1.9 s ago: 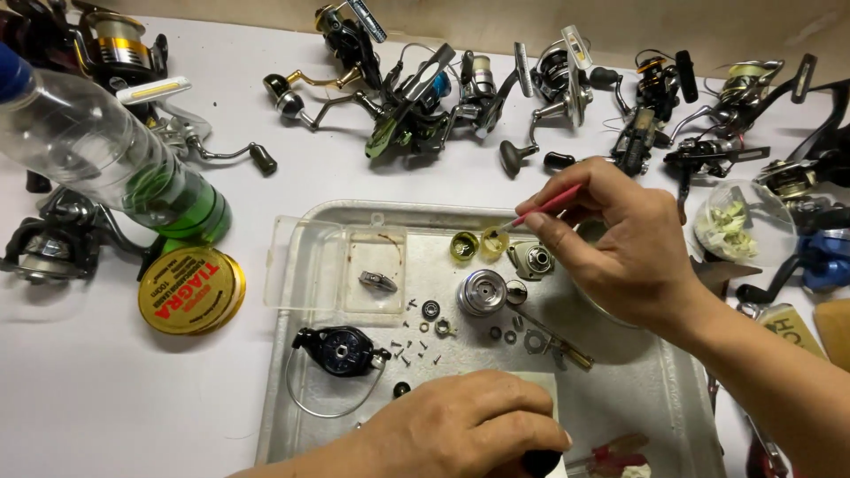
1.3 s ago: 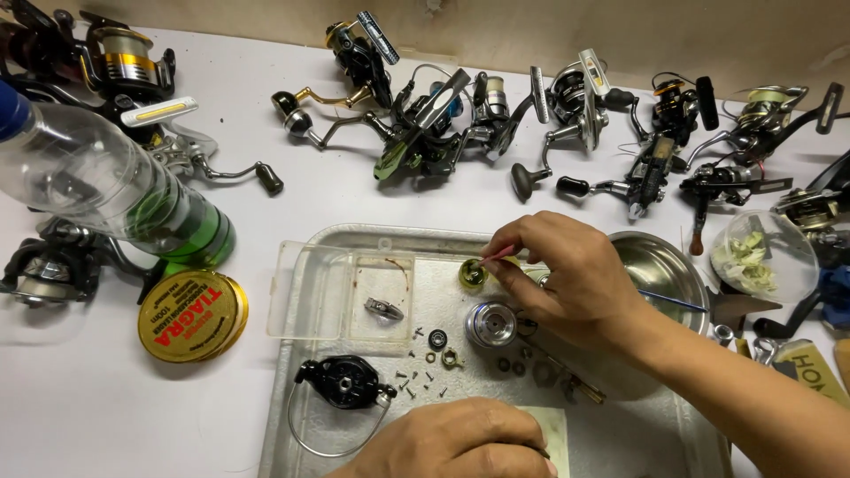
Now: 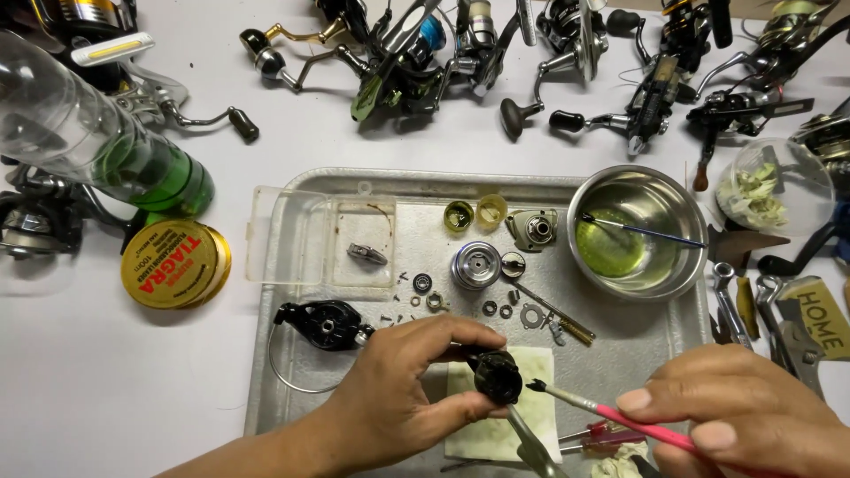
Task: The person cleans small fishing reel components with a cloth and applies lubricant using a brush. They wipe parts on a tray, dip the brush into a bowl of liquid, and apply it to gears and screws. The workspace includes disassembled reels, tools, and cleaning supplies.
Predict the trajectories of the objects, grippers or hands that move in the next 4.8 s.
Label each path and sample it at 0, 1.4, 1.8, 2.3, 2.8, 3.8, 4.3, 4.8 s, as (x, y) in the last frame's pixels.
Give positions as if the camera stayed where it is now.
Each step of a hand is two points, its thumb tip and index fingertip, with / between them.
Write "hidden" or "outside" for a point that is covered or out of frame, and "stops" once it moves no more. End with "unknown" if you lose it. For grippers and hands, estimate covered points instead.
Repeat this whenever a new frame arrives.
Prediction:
pink-handled brush: (644, 426) (581, 434) (575, 436) (569, 442) (582, 445) (587, 437) (591, 453) (667, 450)
black reel body with silver foot: (497, 380) (496, 387) (495, 385) (492, 385) (493, 385) (499, 399) stops
left hand: (506, 411)/(499, 344) (507, 416)/(501, 355) (507, 417)/(503, 354) (506, 420)/(500, 358) (506, 419)/(499, 357) (509, 429)/(502, 370) (506, 426)/(502, 368) (509, 442)/(503, 368)
right hand: (667, 446)/(703, 428) (566, 448)/(585, 416) (561, 452)/(577, 441) (570, 471)/(580, 462) outside/(592, 460) (558, 431)/(581, 423) (558, 453)/(588, 446) (641, 447)/(679, 433)

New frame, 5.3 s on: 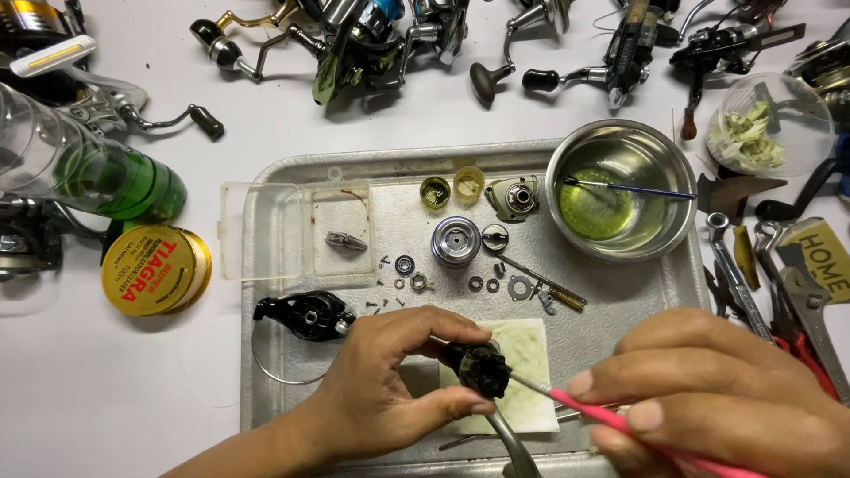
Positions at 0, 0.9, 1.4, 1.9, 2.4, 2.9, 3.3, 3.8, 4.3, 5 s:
pink-handled brush: (624, 425) (682, 376) (698, 322) (696, 279) (715, 272) (733, 277) outside outside (843, 252) (530, 177)
black reel body with silver foot: (483, 372) (456, 390) (389, 407) (414, 424) (419, 419) (436, 432) (482, 443) stops
brass pinion gear: (564, 300) (564, 300) (564, 300) (564, 300) (564, 300) (564, 300) (564, 300) hidden hidden (549, 408)
left hand: (492, 414)/(485, 339) (483, 412)/(488, 358) (429, 421)/(400, 381) (448, 428)/(409, 401) (449, 412)/(415, 396) (463, 421)/(438, 401) (533, 313)/(532, 339) (581, 284)/(568, 311) (507, 345)/(556, 359) (531, 426)/(548, 407)
right hand: (594, 431)/(631, 407) (759, 390)/(769, 356) (719, 315)/(753, 301) (699, 269)/(741, 264) (722, 260)/(766, 253) (743, 266)/(786, 259) outside outside outside (527, 190)/(537, 167)

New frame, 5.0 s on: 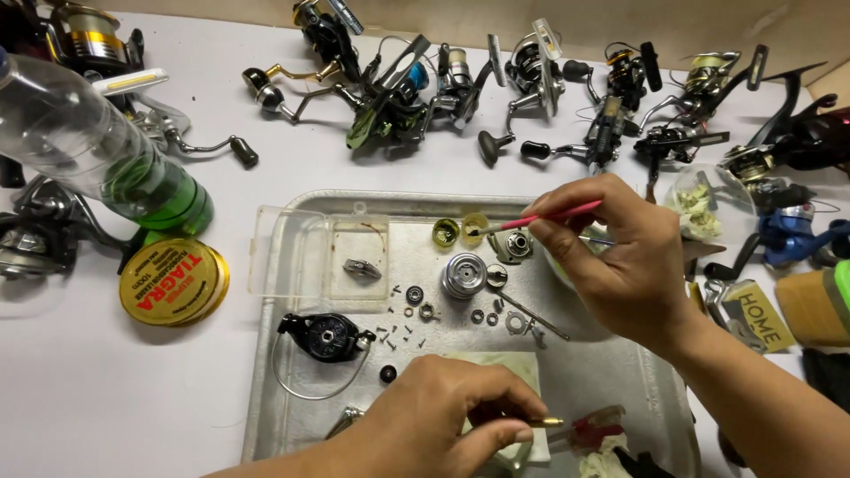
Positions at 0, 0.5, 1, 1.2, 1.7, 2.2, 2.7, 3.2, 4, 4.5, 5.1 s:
pink-handled brush: (535, 218) (471, 211) (537, 211) (674, 245) (659, 278) (651, 294) (627, 318) (597, 332) (601, 335) (593, 338) (595, 333)
brass pinion gear: (542, 422) (554, 420) (533, 383) (534, 391) (524, 412) (491, 365) (484, 354) (487, 362) (492, 367) stops
left hand: (529, 435)/(545, 416) (536, 418)/(541, 420) (514, 395)/(529, 351) (517, 390)/(544, 364) (514, 409)/(558, 403) (502, 370)/(502, 371) (483, 345)/(488, 342) (483, 353)/(478, 337) (483, 355)/(487, 347) stops
right hand: (533, 228)/(541, 210) (462, 222)/(462, 215) (539, 214)/(546, 206) (681, 240)/(718, 238) (686, 273)/(692, 263) (683, 284)/(679, 277) (659, 313)/(658, 301) (625, 332)/(630, 318) (627, 337)/(633, 325) (616, 339)/(622, 327) (615, 332)/(621, 322)

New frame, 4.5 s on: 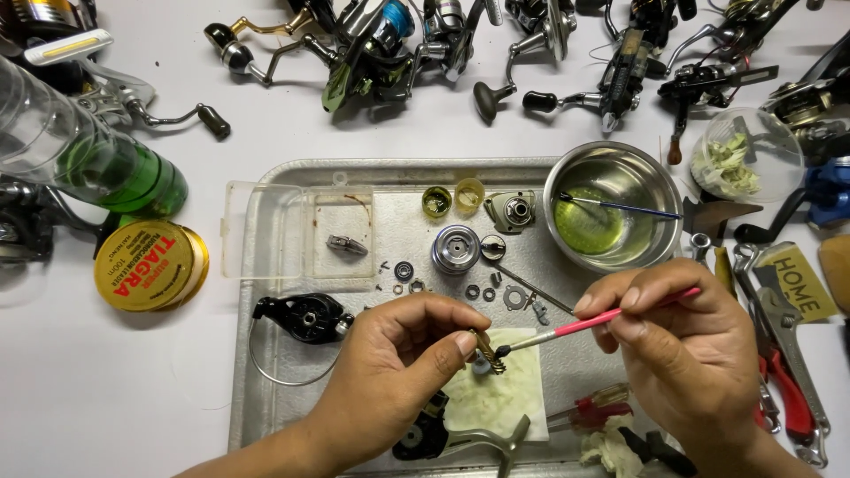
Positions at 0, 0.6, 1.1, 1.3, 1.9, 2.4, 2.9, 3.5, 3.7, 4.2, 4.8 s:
pink-handled brush: (598, 320) (600, 314) (605, 328) (617, 329) (617, 333) (607, 327) (611, 324) (610, 324) (588, 329) (592, 316) (600, 322)
brass pinion gear: (487, 352) (490, 354) (494, 353) (496, 355) (496, 359) (495, 361) (497, 359) (498, 359) (498, 362) stops
left hand: (474, 341)/(484, 327) (475, 343)/(484, 331) (483, 348)/(485, 339) (483, 350)/(486, 339) (482, 350)/(491, 338) (483, 348)/(491, 336) (481, 348)/(489, 339) (487, 348)/(487, 345) (489, 349)/(488, 348) (489, 351)/(487, 352) (486, 348)/(491, 343)
right hand: (625, 322)/(632, 308) (624, 313)/(631, 302) (626, 322)/(638, 313) (636, 328)/(654, 315) (636, 333)/(645, 321) (623, 329)/(637, 316) (634, 320)/(641, 308) (641, 309)/(640, 304) (613, 314)/(617, 308) (615, 302)/(625, 298) (615, 313)/(629, 305)

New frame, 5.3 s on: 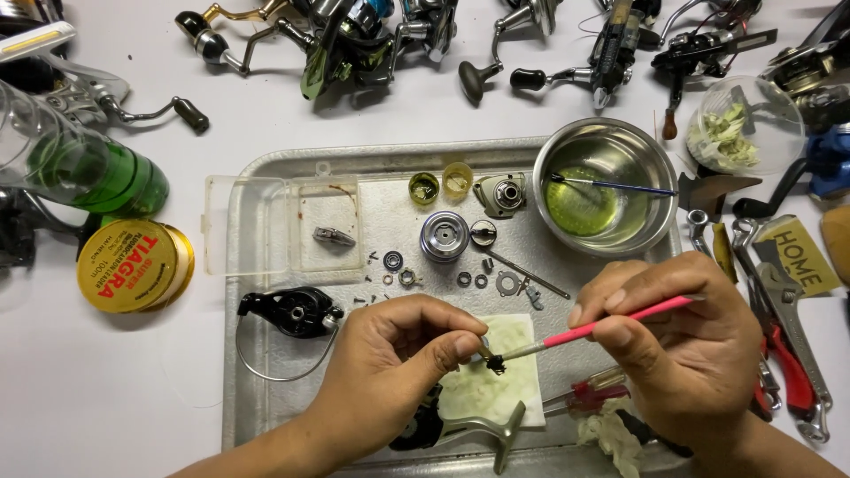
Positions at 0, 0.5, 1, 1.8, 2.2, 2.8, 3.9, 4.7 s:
pink-handled brush: (591, 328) (603, 312) (599, 317) (600, 309) (602, 302) (596, 313) (588, 325) (606, 325)
left hand: (477, 340)/(481, 334) (474, 337)/(481, 329) (469, 339)/(479, 330) (462, 339)/(470, 348) (463, 344)/(472, 338) (470, 340)/(471, 334) (476, 350)/(472, 336) (480, 351)/(464, 349)
right hand: (603, 322)/(625, 308) (616, 302)/(635, 295) (601, 311)/(626, 300) (619, 291)/(630, 292) (622, 284)/(632, 284) (613, 298)/(628, 295) (598, 320)/(619, 308) (620, 322)/(645, 307)

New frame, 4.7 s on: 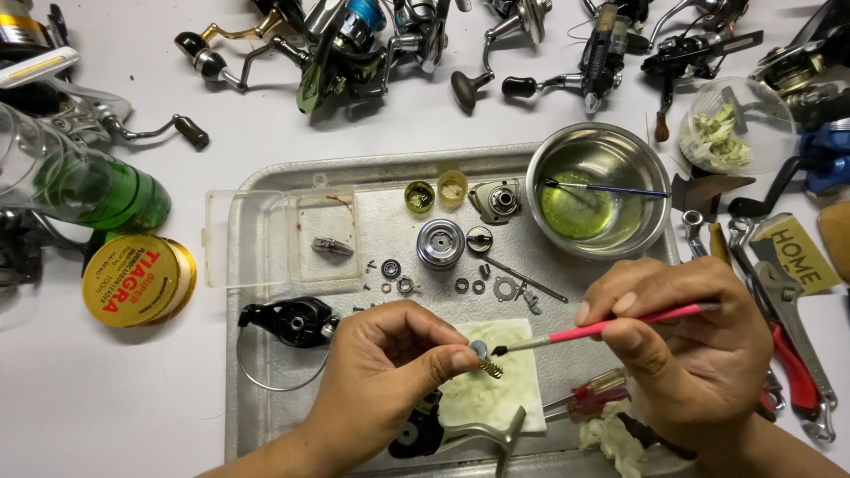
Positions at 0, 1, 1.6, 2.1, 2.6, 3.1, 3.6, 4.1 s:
pink-handled brush: (598, 327) (599, 346) (586, 316) (570, 321) (568, 302) (573, 313) (563, 309) (576, 317)
right hand: (611, 324)/(636, 308) (607, 348)/(624, 333) (602, 317)/(616, 294) (597, 315)/(604, 300) (598, 292)/(602, 283) (602, 299)/(603, 280) (583, 284)/(585, 279) (586, 315)/(598, 297)

